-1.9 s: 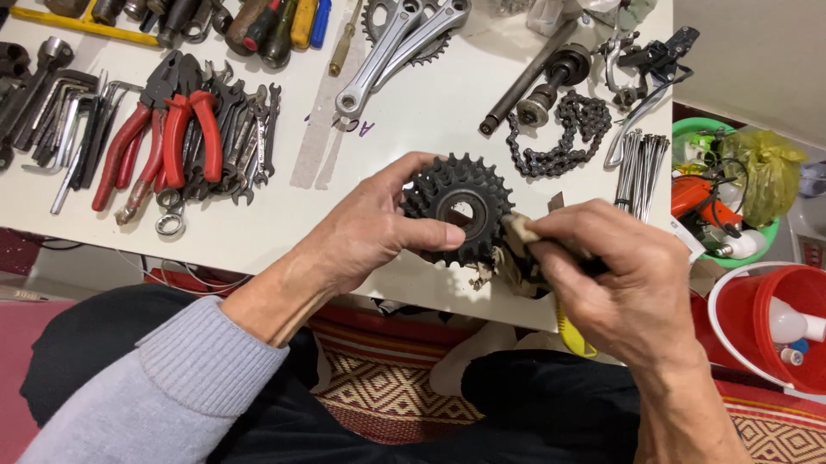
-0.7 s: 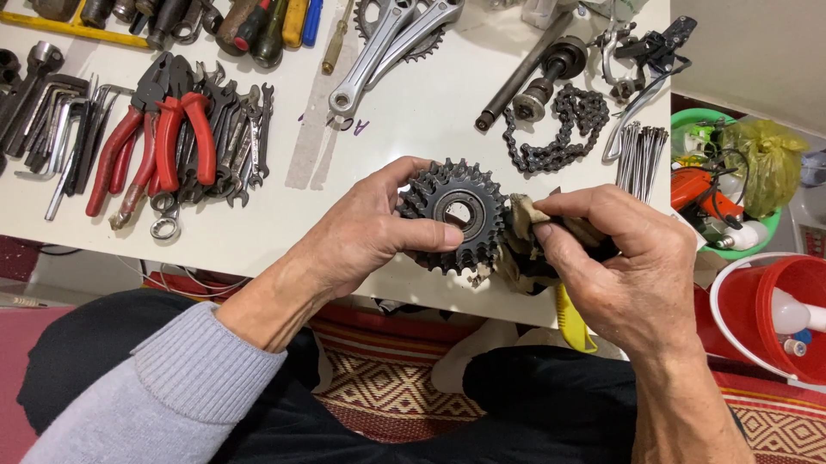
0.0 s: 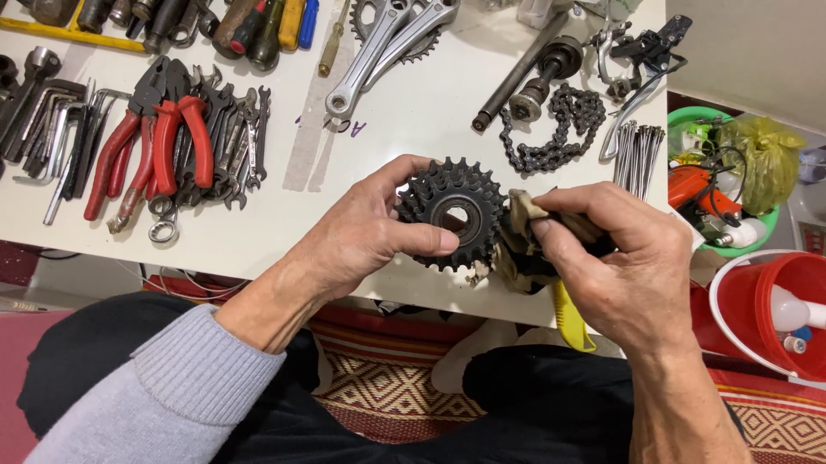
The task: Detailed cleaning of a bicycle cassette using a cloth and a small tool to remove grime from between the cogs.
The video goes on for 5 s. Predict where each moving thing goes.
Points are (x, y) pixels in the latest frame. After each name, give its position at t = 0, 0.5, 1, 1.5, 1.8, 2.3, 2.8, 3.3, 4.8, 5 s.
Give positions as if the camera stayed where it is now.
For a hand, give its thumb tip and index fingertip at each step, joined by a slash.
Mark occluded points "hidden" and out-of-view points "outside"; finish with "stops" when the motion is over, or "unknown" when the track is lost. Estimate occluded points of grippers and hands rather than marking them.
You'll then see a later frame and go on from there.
black bicycle cassette: (452, 213) (453, 214) (453, 220) (457, 220) (456, 213) (454, 216) (450, 214) (451, 214) (453, 220) (450, 235)
beige and black patterned cloth: (527, 242) (530, 241) (519, 248) (517, 248) (514, 248) (510, 246) (518, 267) (519, 260) (527, 275) (514, 278)
left hand: (445, 244)/(454, 177) (445, 248)/(454, 181) (443, 252)/(453, 181) (447, 254)/(458, 184) (447, 250)/(457, 177) (449, 257)/(459, 186) (443, 248)/(457, 177) (442, 246)/(459, 194) (456, 255)/(469, 195) (450, 253)/(461, 212)
right hand: (543, 231)/(537, 203) (547, 231)/(542, 203) (530, 257)/(516, 231) (535, 254)/(517, 229) (530, 250)/(519, 226) (530, 253)/(516, 234) (530, 243)/(518, 227) (532, 244)/(521, 219) (549, 254)/(542, 240) (512, 270)/(502, 253)

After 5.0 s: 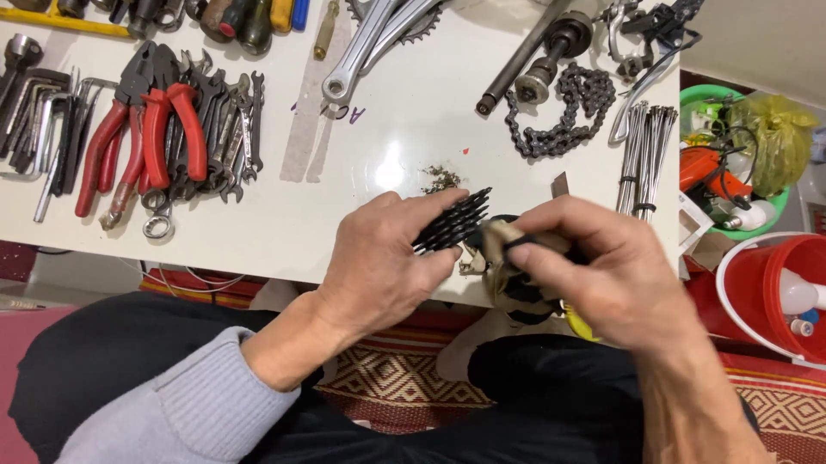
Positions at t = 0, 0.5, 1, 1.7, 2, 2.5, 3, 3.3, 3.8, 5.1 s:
black bicycle cassette: (452, 223) (463, 233) (468, 231) (445, 209) (389, 173) (384, 167) (382, 168) (391, 174) (411, 187) (443, 218)
beige and black patterned cloth: (519, 269) (520, 253) (515, 256) (504, 249) (496, 264) (474, 239) (495, 250) (511, 251) (504, 255) (513, 252)
small amber-handled screwdriver: hidden hidden (520, 292) (514, 286) hidden hidden hidden (558, 281) (555, 285) hidden
left hand: (451, 242)/(463, 198) (450, 250)/(466, 205) (470, 244)/(462, 198) (445, 235)/(440, 204) (395, 204)/(384, 178) (395, 203)/(381, 164) (391, 205)/(378, 168) (399, 205)/(389, 177) (414, 217)/(408, 181) (436, 246)/(443, 209)
right hand: (517, 261)/(506, 243) (523, 229)/(518, 182) (509, 240)/(501, 199) (506, 234)/(500, 182) (506, 248)/(503, 205) (452, 245)/(446, 244) (486, 233)/(479, 210) (540, 230)/(527, 197) (536, 229)/(524, 194) (513, 243)/(503, 227)

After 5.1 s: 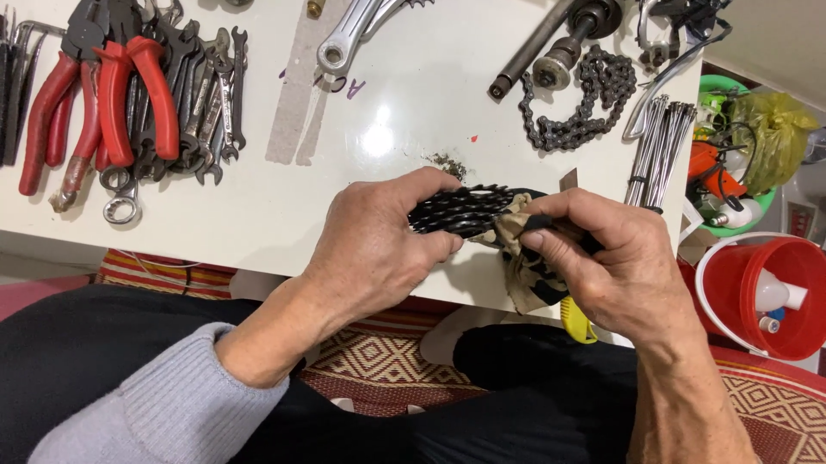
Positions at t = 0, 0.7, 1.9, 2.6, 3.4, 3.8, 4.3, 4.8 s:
black bicycle cassette: (461, 211) (462, 216) (450, 213) (453, 223) (456, 219) (453, 225) (451, 213) (452, 245)
beige and black patterned cloth: (529, 251) (537, 244) (531, 233) (521, 228) (538, 239) (517, 234) (528, 251) (525, 249)
left hand: (451, 240)/(462, 202) (452, 240)/(464, 205) (445, 244)/(456, 202) (449, 255)/(464, 213) (447, 253)/(456, 211) (446, 254)/(455, 225) (449, 241)/(449, 219) (477, 250)/(492, 235)
right hand: (530, 243)/(521, 225) (559, 253)/(555, 227) (550, 242)/(546, 226) (531, 251)/(517, 234) (548, 242)/(545, 224) (536, 250)/(512, 228) (533, 239)/(529, 223) (515, 259)/(513, 248)

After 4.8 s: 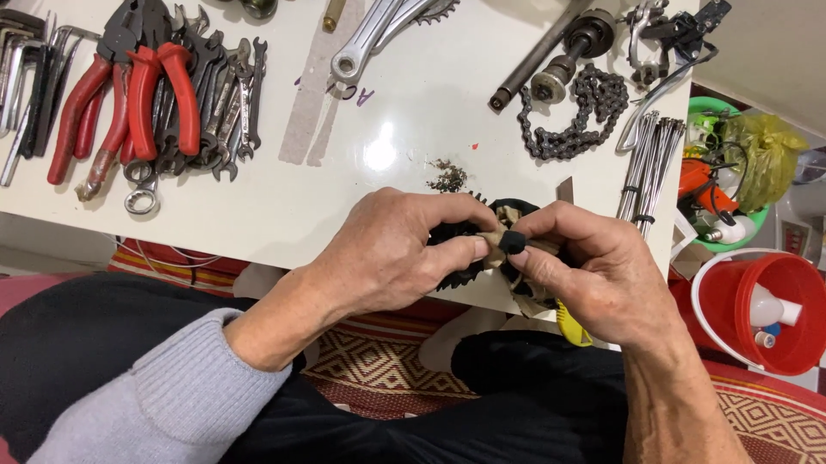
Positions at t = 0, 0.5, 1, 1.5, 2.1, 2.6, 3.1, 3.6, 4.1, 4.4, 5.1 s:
black bicycle cassette: (454, 245) (455, 248) (451, 243) (454, 244) (456, 241) (460, 214) (462, 219) (466, 226) (464, 224) (456, 218) (457, 228)
beige and black patterned cloth: (524, 250) (516, 246) (515, 235) (511, 242) (511, 243) (534, 253) (528, 246) (527, 233) (524, 231) (537, 239) (517, 229)
small amber-handled screwdriver: hidden (531, 273) hidden hidden hidden hidden (576, 246) (578, 251) (580, 247) hidden hidden
left hand: (479, 249)/(493, 236) (473, 234)/(481, 242) (477, 227)/(474, 217) (488, 229)/(485, 222) (483, 232)/(486, 223) (461, 242)/(455, 182) (457, 243)/(472, 210) (458, 250)/(474, 219) (458, 249)/(481, 213) (452, 233)/(475, 206) (454, 251)/(476, 214)
right hand: (515, 260)/(513, 250) (513, 292)/(509, 237) (513, 245)/(504, 236) (507, 258)/(502, 198) (513, 231)/(503, 228) (553, 246)/(548, 234) (544, 253)/(537, 236) (542, 260)/(536, 247) (542, 256)/(535, 241) (562, 246)/(556, 235) (525, 254)/(517, 240)

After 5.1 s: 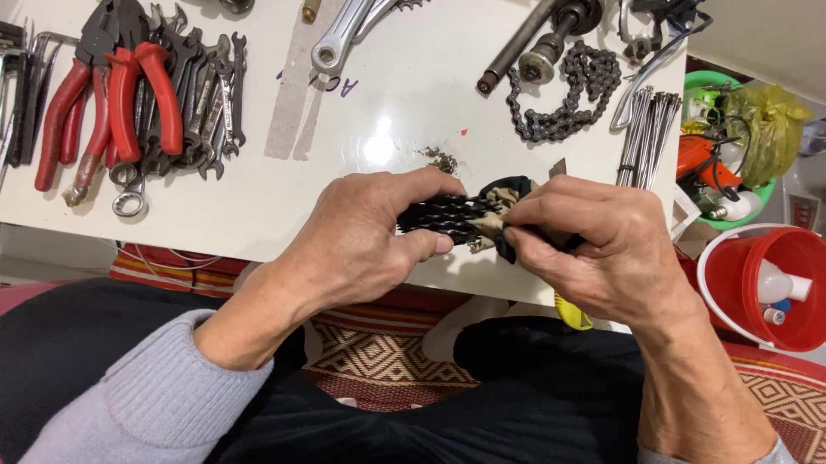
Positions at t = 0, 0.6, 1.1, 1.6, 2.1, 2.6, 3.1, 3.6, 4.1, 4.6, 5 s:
black bicycle cassette: (445, 219) (444, 215) (442, 213) (438, 222) (432, 226) (436, 229) (435, 233) (441, 233) (440, 223) (441, 217) (450, 209)
beige and black patterned cloth: (506, 217) (506, 213) (520, 223) (500, 213) (505, 218) (502, 219) (492, 214) (495, 213) (506, 214) (506, 212) (530, 220)
small amber-handled screwdriver: hidden (556, 224) (570, 217) (550, 225) (559, 224) (554, 228) (540, 229) (544, 230) (560, 227) (561, 228) (593, 218)
left hand: (444, 242)/(463, 204) (443, 241)/(465, 191) (442, 238)/(456, 186) (441, 244)/(456, 209) (434, 249)/(451, 203) (441, 251)/(454, 221) (441, 249)/(455, 229) (440, 254)/(459, 227) (438, 249)/(457, 203) (439, 242)/(458, 194) (434, 237)/(451, 180)
right hand: (515, 241)/(506, 227) (520, 234)/(512, 223) (538, 228)/(533, 213) (512, 236)/(504, 222) (521, 235)/(513, 225) (513, 242)/(506, 232) (502, 240)/(495, 232) (507, 244)/(498, 235) (523, 240)/(514, 230) (526, 237)/(516, 227) (557, 232)/(551, 220)

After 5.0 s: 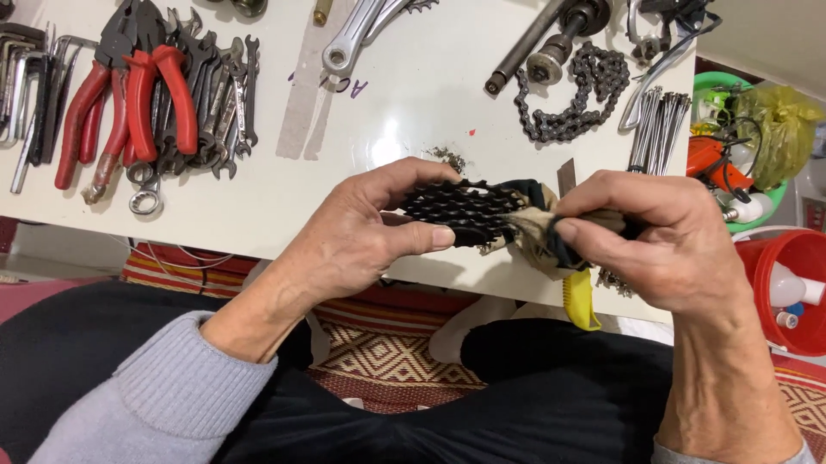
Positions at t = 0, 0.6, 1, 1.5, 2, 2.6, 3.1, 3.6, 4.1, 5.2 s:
black bicycle cassette: (460, 213) (452, 220) (449, 228) (451, 237) (452, 239) (447, 237) (450, 234) (449, 240) (449, 243) (447, 226)
beige and black patterned cloth: (539, 224) (522, 217) (512, 219) (510, 221) (505, 225) (509, 222) (513, 224) (506, 226) (519, 229) (521, 238)
small amber-handled screwdriver: (603, 223) (583, 227) (570, 233) (564, 231) (551, 242) (561, 241) (572, 242) (562, 236) (579, 228) hidden
left hand: (444, 241)/(460, 185) (452, 250)/(470, 202) (463, 247)/(469, 202) (468, 256)/(475, 222) (464, 265)/(472, 238) (460, 258)/(470, 230) (458, 257)/(468, 222) (462, 255)/(471, 228) (453, 247)/(461, 215) (447, 253)/(444, 192)
right hand: (567, 236)/(560, 225) (541, 236)/(539, 217) (529, 241)/(518, 222) (525, 247)/(514, 236) (514, 257)/(507, 250) (524, 256)/(515, 246) (536, 255)/(526, 245) (525, 250)/(514, 239) (539, 239)/(533, 229) (526, 229)/(516, 213)

